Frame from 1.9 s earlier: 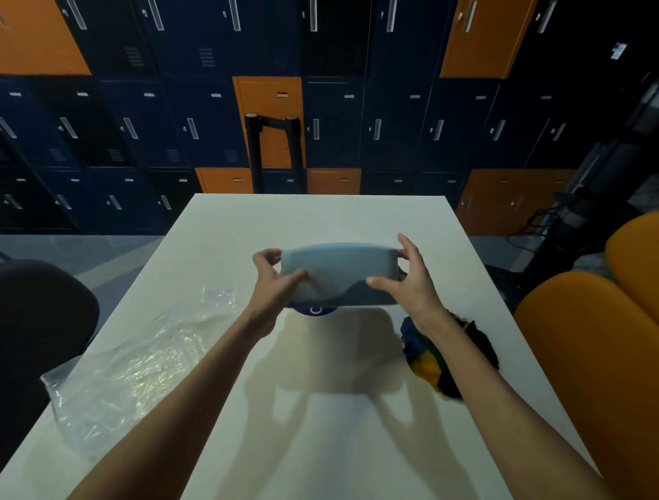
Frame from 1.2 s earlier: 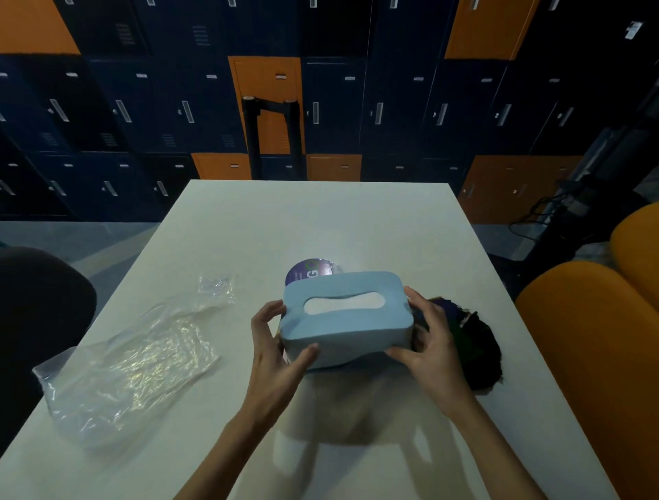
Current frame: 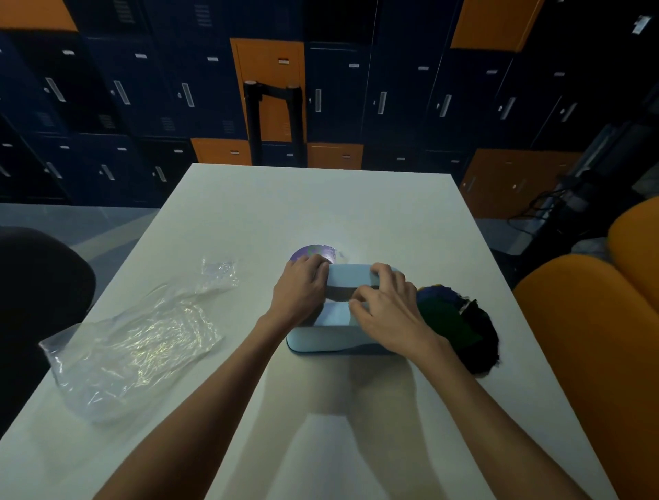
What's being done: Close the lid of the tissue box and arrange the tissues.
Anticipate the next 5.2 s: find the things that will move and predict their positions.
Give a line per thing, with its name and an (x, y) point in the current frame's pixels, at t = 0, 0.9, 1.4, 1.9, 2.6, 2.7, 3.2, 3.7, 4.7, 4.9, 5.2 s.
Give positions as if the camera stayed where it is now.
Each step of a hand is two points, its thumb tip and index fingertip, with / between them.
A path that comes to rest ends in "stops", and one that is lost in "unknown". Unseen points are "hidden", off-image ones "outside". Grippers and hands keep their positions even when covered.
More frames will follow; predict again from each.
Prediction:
white tissue: (339, 294) hidden hidden (372, 296) hidden hidden hidden (372, 296) (361, 294) stops
left hand: (321, 261)/(325, 270) (323, 262)/(329, 268) (321, 262)/(329, 268) (374, 292)/(373, 287) (380, 301)/(369, 299) (379, 298)/(364, 299) (383, 291)/(380, 294) (373, 299)/(367, 289) (344, 281)/(353, 279) (353, 288)/(360, 284) (361, 298)/(364, 291)
right hand: (354, 295)/(359, 299) (316, 303)/(326, 284) (319, 300)/(335, 304) (403, 268)/(398, 264) (398, 292)/(395, 284) (395, 296)/(392, 284) (390, 293)/(392, 281) (394, 293)/(394, 281) (375, 283)/(379, 276) (366, 290)/(372, 287) (367, 298)/(369, 299)

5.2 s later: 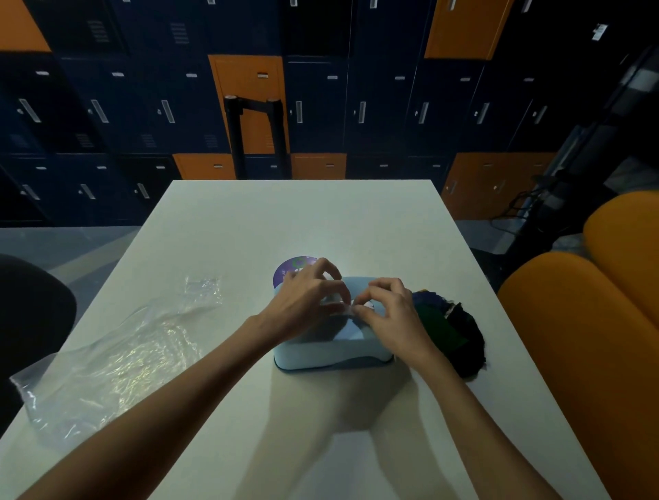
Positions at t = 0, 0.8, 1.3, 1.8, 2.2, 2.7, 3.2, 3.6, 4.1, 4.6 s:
light blue tissue box: (335, 326) (334, 328) (331, 335) (332, 336) (332, 339) (333, 338) (333, 338) (333, 341) (328, 328) (328, 329)
white tissue: (347, 307) (334, 309) (338, 316) (342, 318) (346, 320) (352, 314) (334, 311) (330, 316) (329, 304) (328, 303)
left hand: (345, 310)/(348, 303) (331, 314)/(333, 300) (332, 320)/(333, 314) (347, 312)/(328, 305) (364, 296)/(357, 293) (369, 301)/(341, 312) (316, 312)/(321, 310) (322, 320)/(321, 313) (308, 299)/(315, 289) (307, 287)/(311, 297)
right hand: (351, 309)/(353, 310) (336, 308)/(340, 307) (336, 317)/(341, 313) (331, 337)/(345, 292) (345, 336)/(357, 282) (345, 333)/(361, 278) (328, 312)/(336, 263) (336, 313)/(342, 310) (346, 304)/(354, 304) (347, 305)/(355, 305)

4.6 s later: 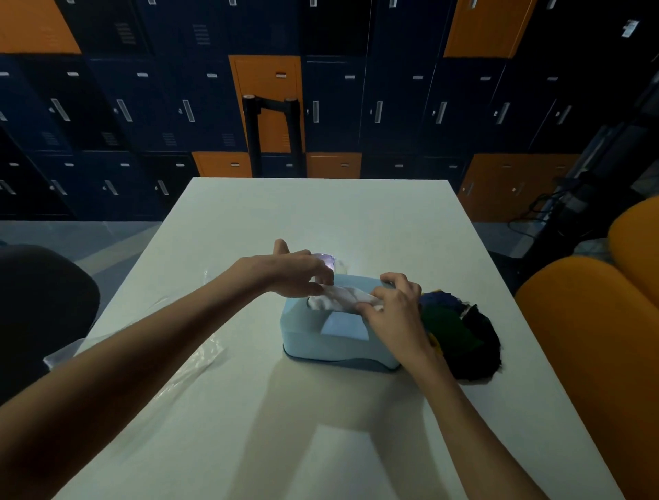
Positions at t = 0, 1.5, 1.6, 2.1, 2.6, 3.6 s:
light blue tissue box: (343, 325) (349, 323) (349, 323) (345, 304) stops
white tissue: (343, 299) (353, 296) (355, 296) (349, 279) (349, 279) (344, 280)
left hand: (323, 282)/(327, 293) (312, 293)/(326, 285) (313, 293)/(320, 289) (312, 275)/(315, 274) (354, 273)/(354, 271) (343, 274)/(342, 277)
right hand: (361, 302)/(370, 302) (390, 296)/(382, 282) (380, 302)/(380, 278) (377, 327)/(398, 260) (364, 301)/(385, 222) (356, 272)/(356, 266)

